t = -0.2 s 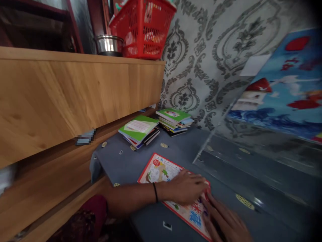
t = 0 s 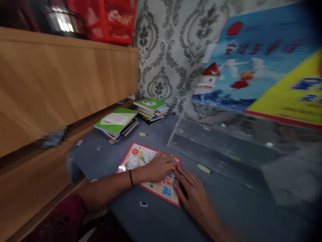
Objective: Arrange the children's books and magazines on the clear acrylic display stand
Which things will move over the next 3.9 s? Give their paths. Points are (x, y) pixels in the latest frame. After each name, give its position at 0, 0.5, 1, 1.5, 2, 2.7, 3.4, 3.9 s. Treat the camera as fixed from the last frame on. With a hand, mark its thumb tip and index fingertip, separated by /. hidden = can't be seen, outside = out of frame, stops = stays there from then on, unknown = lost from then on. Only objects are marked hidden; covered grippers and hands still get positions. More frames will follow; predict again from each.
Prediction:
red-bordered picture puzzle book: (149, 171) (152, 169) (150, 171) (152, 169) (154, 167) (159, 196) (157, 197) (154, 198)
left hand: (171, 168)/(178, 163) (170, 167)/(179, 164) (166, 187)/(172, 178) (143, 193)/(151, 168) (137, 178)/(154, 179) (159, 166)/(156, 169) (173, 207)/(182, 190) (183, 195)/(190, 190)
right hand: (175, 182)/(170, 170) (183, 220)/(171, 202) (180, 218)/(170, 205) (180, 217)/(171, 205) (185, 218)/(177, 197) (195, 205)/(193, 188) (192, 205)/(192, 188) (191, 206)/(194, 187)

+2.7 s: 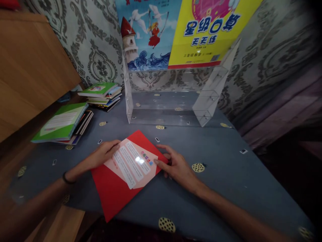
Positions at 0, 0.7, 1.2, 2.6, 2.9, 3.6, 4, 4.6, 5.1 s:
left hand: (121, 145)/(122, 149) (142, 170)/(146, 153) (147, 156)/(152, 149) (151, 211)/(156, 196) (157, 206)/(158, 186) (158, 204)/(159, 178) (155, 183)/(156, 168) (144, 185)/(152, 167) (115, 170)/(128, 154)
right hand: (153, 159)/(153, 147) (153, 159)/(153, 147) (153, 160)/(154, 145) (101, 208)/(87, 215) (96, 194)/(86, 189) (132, 152)/(132, 139) (150, 158)/(145, 146) (154, 161)/(147, 158) (144, 168)/(145, 159)

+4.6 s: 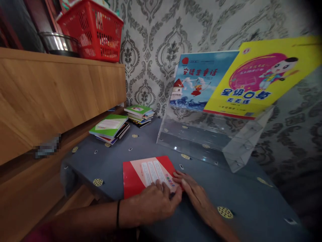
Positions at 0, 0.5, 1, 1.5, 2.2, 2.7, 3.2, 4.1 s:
red-bordered picture puzzle book: (150, 177) (156, 174) (152, 161) (163, 151) (178, 118) (212, 48) (208, 59) (205, 62)
left hand: (169, 200)/(178, 187) (151, 172)/(162, 165) (145, 138)/(150, 136) (141, 143)/(143, 141) (160, 117)/(161, 121) (184, 63)/(184, 64) (182, 71)/(182, 69) (184, 71)/(188, 64)
right hand: (181, 181)/(171, 178) (174, 182)/(172, 178) (169, 162)/(166, 163) (175, 158)/(169, 161) (197, 131)/(190, 129) (239, 65)/(232, 60) (229, 75)/(224, 74) (224, 77)/(222, 79)

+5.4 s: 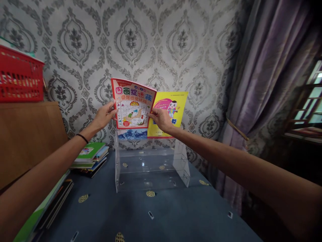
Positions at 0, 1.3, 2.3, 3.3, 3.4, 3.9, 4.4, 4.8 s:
red-bordered picture puzzle book: (133, 105) (134, 114) (133, 119) stops
left hand: (119, 112)/(117, 110) (120, 119)/(118, 119) (119, 117)/(118, 117) (119, 113)/(121, 115) (119, 114)/(121, 116) (120, 116)/(121, 117) (119, 108)/(121, 110) (120, 108)/(122, 111)
right hand: (148, 115)/(150, 117) (148, 122)/(149, 125) (147, 113)/(149, 114) (148, 108)/(148, 100) (149, 108)/(149, 98) (149, 110)/(148, 105) (148, 106)/(148, 105) (157, 97)/(156, 91)

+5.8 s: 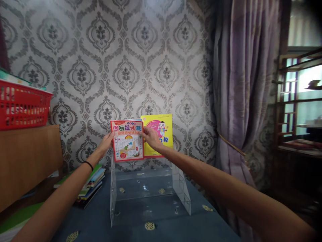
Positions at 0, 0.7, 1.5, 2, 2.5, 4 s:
red-bordered picture puzzle book: (127, 141) (151, 135) (155, 137) stops
right hand: (138, 132)/(140, 133) (160, 125)/(162, 126) unknown

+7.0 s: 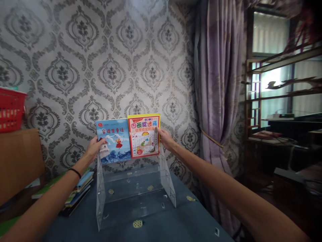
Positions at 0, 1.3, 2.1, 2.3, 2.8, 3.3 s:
left hand: (107, 139)/(105, 137) (105, 140)/(102, 138) (101, 143)/(101, 139) (101, 143)/(101, 139) (102, 142)/(102, 137) (103, 142)/(103, 137)

